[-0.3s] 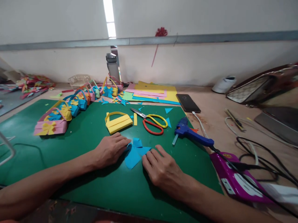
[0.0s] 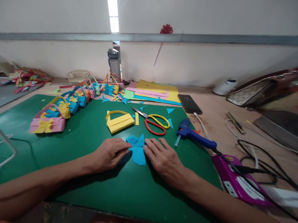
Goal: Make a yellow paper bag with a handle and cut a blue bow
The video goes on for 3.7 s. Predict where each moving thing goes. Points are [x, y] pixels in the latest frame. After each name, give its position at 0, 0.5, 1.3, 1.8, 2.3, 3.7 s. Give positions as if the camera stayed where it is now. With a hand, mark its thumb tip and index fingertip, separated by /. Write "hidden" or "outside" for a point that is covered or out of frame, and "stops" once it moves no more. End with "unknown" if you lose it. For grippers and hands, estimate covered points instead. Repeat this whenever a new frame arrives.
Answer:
left hand: [128, 150]/[132, 148] [121, 136]/[113, 147] [136, 159]/[138, 157] [137, 158]/[134, 163] [138, 157]/[137, 162] [137, 164]/[133, 166]
right hand: [149, 151]/[144, 147] [147, 153]/[156, 161] [148, 165]/[144, 160] [144, 161]/[145, 161] [143, 159]/[142, 156] [144, 154]/[145, 160]

